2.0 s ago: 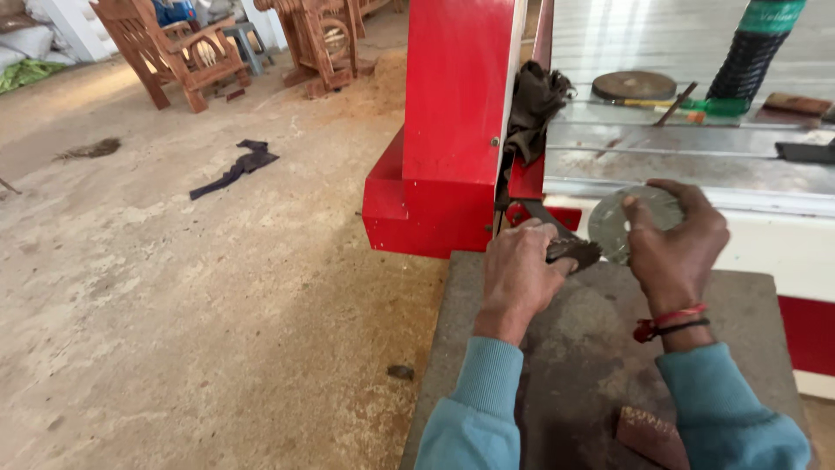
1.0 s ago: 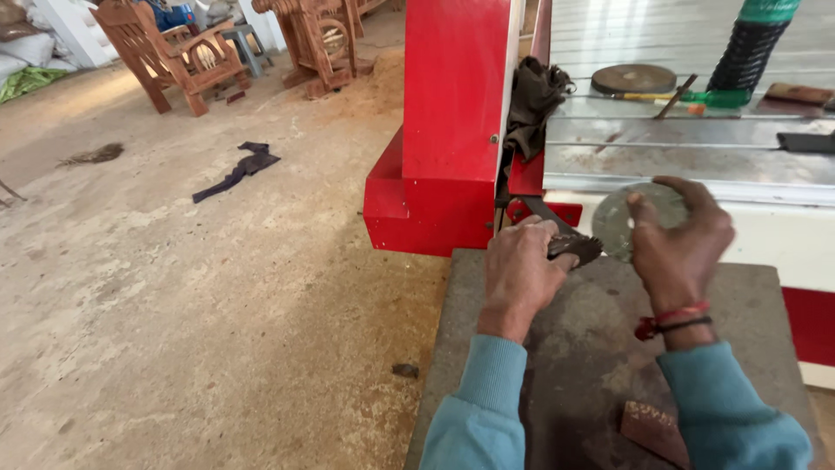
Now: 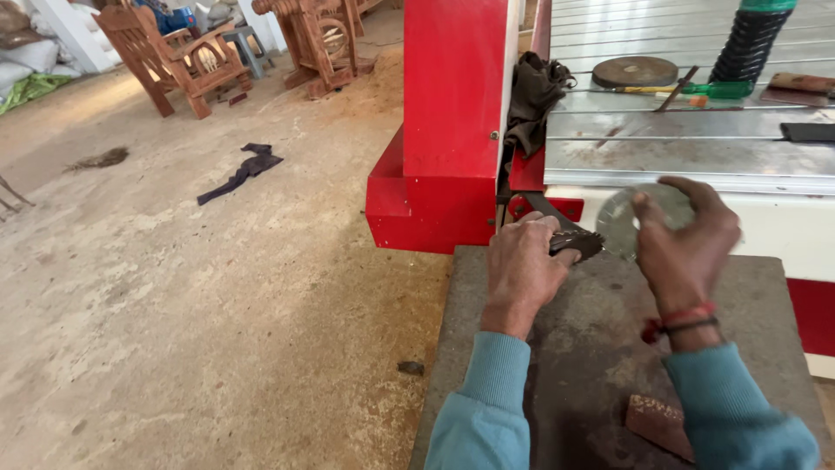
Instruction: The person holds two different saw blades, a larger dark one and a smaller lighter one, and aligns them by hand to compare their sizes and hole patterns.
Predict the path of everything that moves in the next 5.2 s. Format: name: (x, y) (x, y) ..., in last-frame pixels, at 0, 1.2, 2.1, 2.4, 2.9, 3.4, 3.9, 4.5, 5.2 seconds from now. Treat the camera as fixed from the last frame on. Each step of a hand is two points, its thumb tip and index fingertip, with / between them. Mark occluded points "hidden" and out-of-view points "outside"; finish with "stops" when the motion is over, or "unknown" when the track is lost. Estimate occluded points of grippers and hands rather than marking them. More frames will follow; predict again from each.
round grey-green disc: (643, 225) (639, 235) (629, 226) (640, 238) (626, 221) (643, 244) (635, 227) (648, 243) (649, 243)
right hand: (643, 202)/(664, 184) (633, 208)/(657, 192) (629, 205)/(646, 191) (638, 215)/(659, 197) (628, 200)/(644, 185) (640, 214)/(658, 197) (638, 205)/(655, 191) (649, 212)/(668, 195) (649, 213)/(665, 194)

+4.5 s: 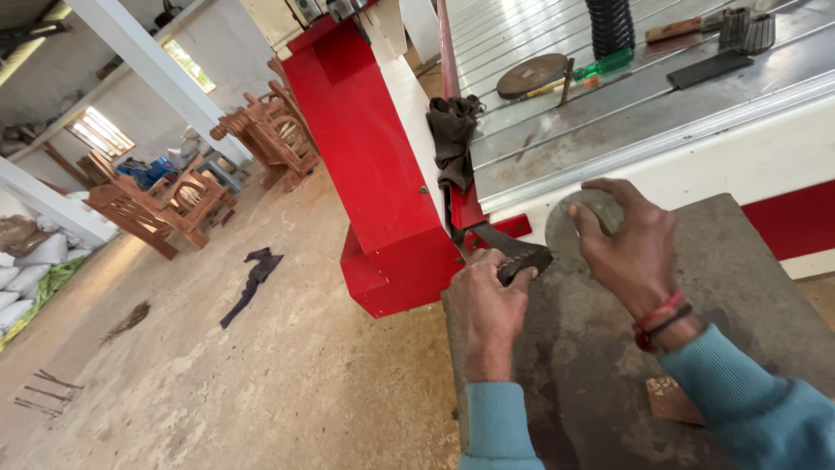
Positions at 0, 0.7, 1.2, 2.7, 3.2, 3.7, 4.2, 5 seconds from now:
round grey-green disc: (584, 230) (586, 228) (563, 212) (552, 209) (613, 283) (608, 286) (623, 261) (597, 237)
right hand: (572, 202)/(583, 178) (574, 201)/(583, 176) (562, 188)/(569, 167) (547, 183)/(556, 164) (589, 266)/(584, 242) (579, 267)/(575, 244) (605, 241)/(610, 221) (575, 221)/(591, 192)

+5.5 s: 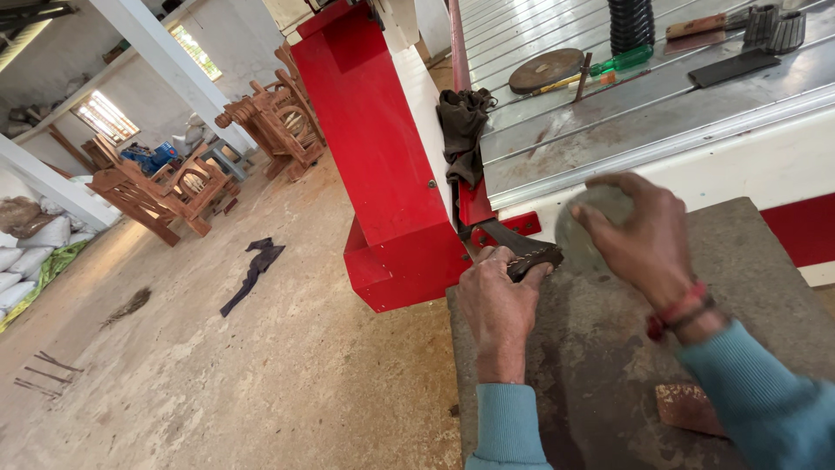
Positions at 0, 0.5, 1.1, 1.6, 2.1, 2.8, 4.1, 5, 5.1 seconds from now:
round grey-green disc: (599, 228) (599, 232) (583, 222) (602, 239) (580, 218) (628, 245) (581, 303) (600, 237) (603, 241)
right hand: (575, 208)/(591, 181) (584, 212)/(600, 186) (575, 203)/(591, 181) (581, 209)/(595, 184) (574, 197)/(588, 175) (613, 212)/(632, 190) (561, 275)/(563, 268) (579, 225)/(596, 197) (581, 226)/(599, 197)

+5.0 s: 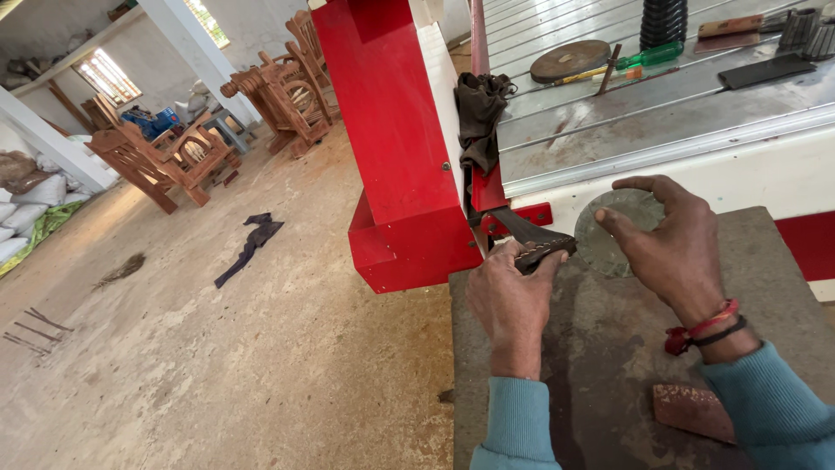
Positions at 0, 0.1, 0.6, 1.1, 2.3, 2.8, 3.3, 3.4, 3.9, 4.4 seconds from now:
round grey-green disc: (620, 232) (621, 237) (613, 220) (622, 240) (623, 236) (623, 233) (620, 233) (631, 246) (612, 224) (631, 243)
dark toothed metal blade: (543, 245) (542, 246) (547, 251) (549, 253) stops
left hand: (563, 260)/(537, 255) (561, 260)/(535, 255) (556, 264)/(536, 266) (560, 267)/(537, 262) (564, 268)/(544, 262) (563, 267)/(542, 266) stops
right hand: (599, 218)/(618, 191) (600, 219)/(622, 192) (602, 200)/(623, 179) (608, 214)/(624, 190) (610, 206)/(629, 185) (617, 213)/(633, 193) (612, 206)/(628, 186) (621, 218)/(635, 197) (611, 203)/(623, 186) (617, 210)/(632, 186)

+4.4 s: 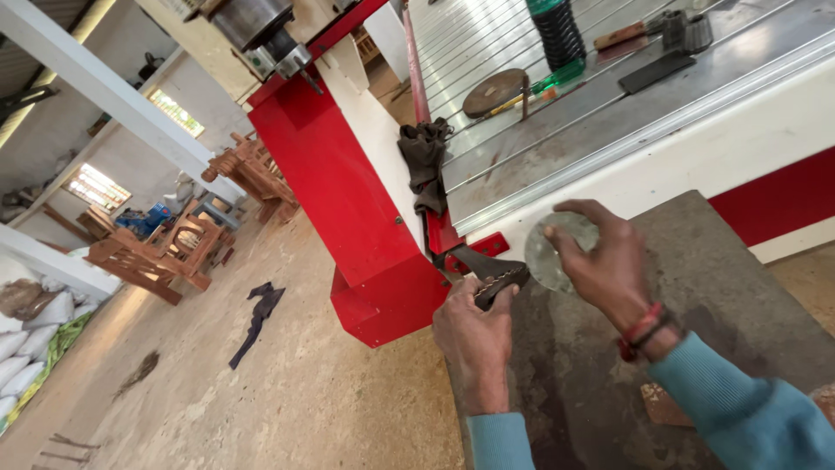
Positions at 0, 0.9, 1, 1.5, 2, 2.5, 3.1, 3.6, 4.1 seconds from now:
round grey-green disc: (562, 251) (547, 238) (559, 245) (555, 246) (547, 238) (563, 250) (554, 241) (556, 242) (547, 237)

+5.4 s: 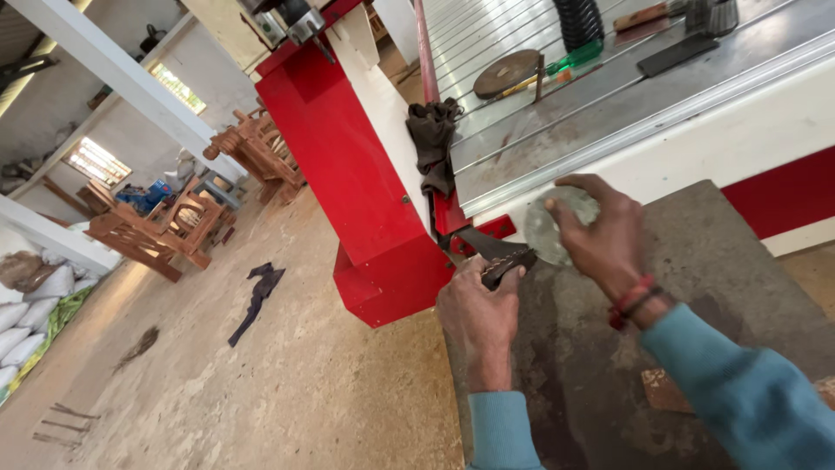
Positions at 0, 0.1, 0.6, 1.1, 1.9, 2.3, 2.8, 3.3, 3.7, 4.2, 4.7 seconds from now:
round grey-green disc: (562, 226) (553, 221) (570, 239) (551, 222) (554, 222) (561, 224) (569, 230) (548, 219) (554, 222) (567, 237) (599, 252)
right hand: (553, 204)/(560, 185) (549, 197)/(555, 176) (556, 211)/(564, 190) (549, 202)/(556, 181) (550, 201)/(556, 180) (552, 202)/(559, 179) (559, 207)/(566, 186) (542, 194)/(549, 174) (546, 202)/(553, 180) (558, 214)/(567, 190) (592, 227)/(589, 214)

